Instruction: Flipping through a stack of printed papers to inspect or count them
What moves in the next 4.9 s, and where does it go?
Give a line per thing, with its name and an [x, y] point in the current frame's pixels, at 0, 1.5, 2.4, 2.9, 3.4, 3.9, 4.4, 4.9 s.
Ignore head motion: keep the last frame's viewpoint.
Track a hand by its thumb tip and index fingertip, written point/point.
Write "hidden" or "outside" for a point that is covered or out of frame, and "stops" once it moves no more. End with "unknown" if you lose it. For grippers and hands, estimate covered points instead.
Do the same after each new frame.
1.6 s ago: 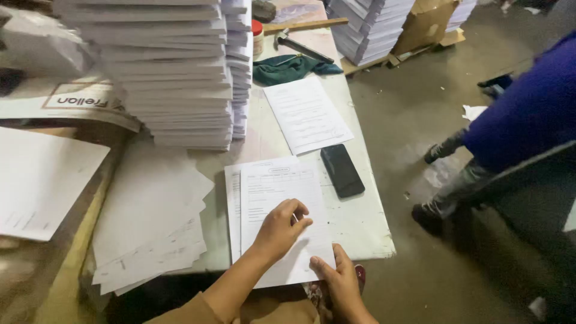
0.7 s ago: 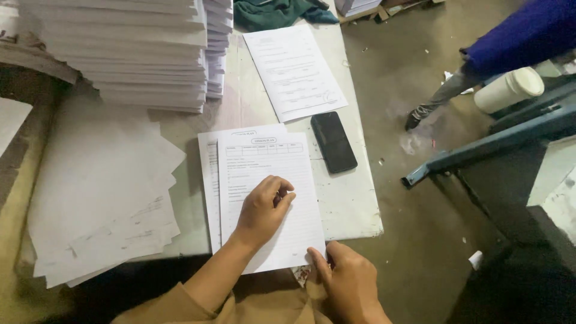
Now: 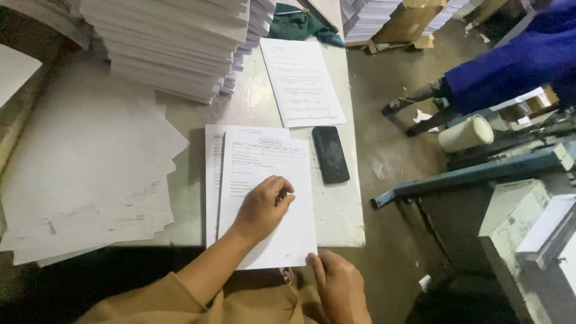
batch of printed lesson plan sheets: [268, 198] [268, 198] [295, 191] [293, 191] stops
left hand: [291, 197]/[288, 197] [289, 194]/[287, 195] [308, 211]/[281, 154] [307, 212]/[282, 154] [305, 212]/[282, 154] [306, 208]/[283, 153] [305, 205]/[283, 152] [295, 204]/[297, 165]
right hand: [313, 257]/[317, 272] [302, 258]/[318, 271] [303, 270]/[309, 278] [303, 274]/[309, 280] [301, 271]/[311, 283] [302, 272]/[312, 284] [306, 269]/[314, 283] [301, 272]/[314, 282]

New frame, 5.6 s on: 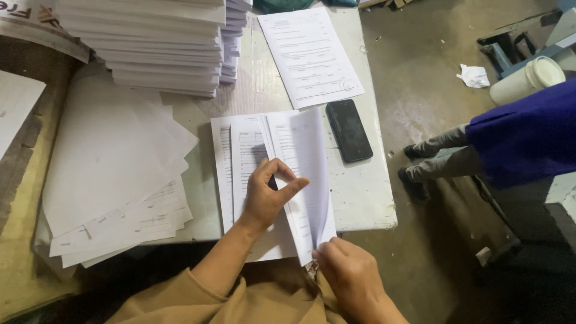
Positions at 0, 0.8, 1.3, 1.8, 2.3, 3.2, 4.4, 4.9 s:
left hand: [307, 181]/[293, 184] [311, 187]/[291, 183] [293, 185]/[299, 154] [311, 189]/[292, 181] [309, 187]/[291, 181] [288, 182]/[300, 175] [302, 183]/[294, 180] [297, 180]/[294, 184]
right hand: [317, 253]/[335, 267] [326, 255]/[331, 271] [325, 258]/[329, 270] [321, 260]/[323, 267] [322, 259]/[324, 267] [316, 253]/[331, 269] stops

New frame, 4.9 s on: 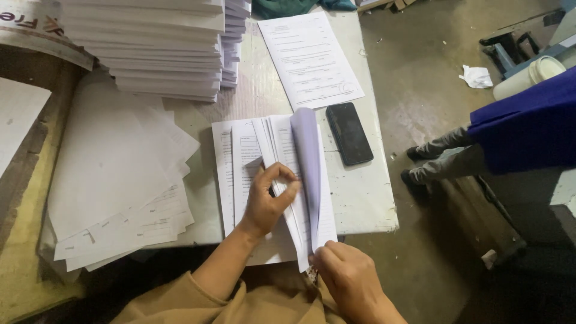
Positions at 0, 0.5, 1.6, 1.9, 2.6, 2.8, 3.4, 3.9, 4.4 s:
left hand: [297, 184]/[294, 187] [311, 192]/[292, 187] [289, 186]/[279, 162] [300, 185]/[298, 183] [311, 192]/[293, 185] [310, 191]/[293, 185] [296, 187]/[292, 188] [296, 184]/[298, 184] [313, 196]/[294, 185]
right hand: [313, 256]/[331, 272] [322, 258]/[325, 271] [323, 253]/[337, 255] [321, 259]/[325, 270] [322, 255]/[329, 271] [321, 257]/[327, 270] [321, 254]/[333, 265] [318, 259]/[324, 269] [322, 259]/[324, 270]

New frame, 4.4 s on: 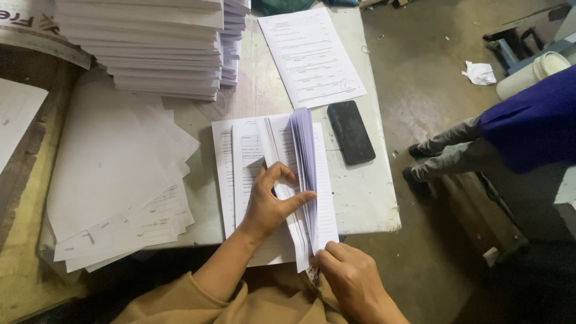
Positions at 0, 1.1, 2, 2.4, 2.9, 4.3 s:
batch of printed lesson plan sheets: [295, 187] [296, 184] [298, 181] [290, 179] [299, 181] [289, 175]
left hand: [314, 196]/[295, 184] [313, 195]/[293, 185] [313, 192]/[294, 182] [301, 188]/[290, 183] [299, 190]/[302, 170] [299, 183]/[286, 139]
right hand: [323, 259]/[325, 270] [311, 258]/[320, 271] [317, 257]/[330, 258] [328, 267]/[344, 262] [316, 248]/[324, 253] [327, 254]/[341, 254]

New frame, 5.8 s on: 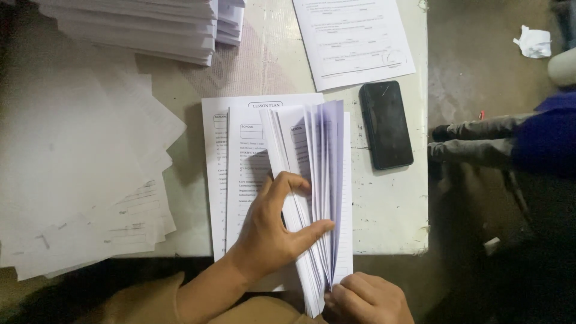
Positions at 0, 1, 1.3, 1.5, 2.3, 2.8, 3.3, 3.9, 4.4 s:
batch of printed lesson plan sheets: [306, 202] [304, 199] [305, 198] [305, 198] [305, 200] [299, 208] [178, 228] [144, 203] [145, 201]
stack of printed lesson plan sheets: hidden hidden hidden hidden hidden [310, 228] [310, 228] [291, 212] [291, 209]
left hand: [329, 225]/[306, 193] [336, 236]/[310, 209] [335, 233]/[310, 209] [331, 230]/[308, 209] [321, 221]/[308, 211] [322, 230]/[306, 194] [161, 244]/[125, 170] [70, 231]/[12, 166] [86, 222]/[36, 181]
right hand: [324, 294]/[337, 296] [324, 292]/[335, 300] [323, 293]/[335, 302] [321, 294]/[333, 297] [322, 295]/[335, 298] [309, 293]/[317, 235] [330, 299]/[340, 255] [342, 273]/[349, 260] [337, 276]/[350, 248]

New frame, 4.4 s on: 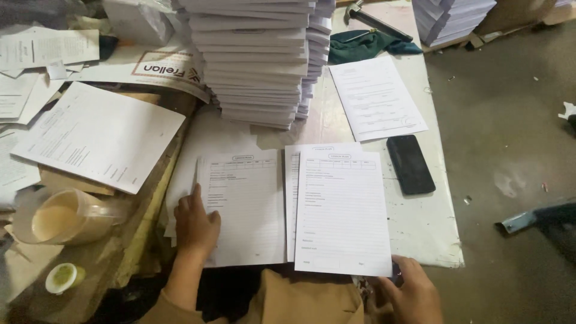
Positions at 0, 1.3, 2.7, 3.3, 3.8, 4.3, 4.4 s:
stack of printed lesson plan sheets: [342, 212] [342, 212] [355, 199] stops
left hand: [214, 213]/[196, 186] [358, 202]/[362, 197] [373, 218]/[349, 168] [371, 216]/[351, 169] [371, 215]/[351, 171] [362, 210]/[341, 168] [360, 205]/[337, 161]
right hand: [380, 281]/[390, 259] [378, 265]/[393, 278] [371, 272]/[381, 283] [377, 262]/[382, 283] [378, 264]/[382, 282] [375, 266]/[388, 284] [372, 270]/[389, 282]

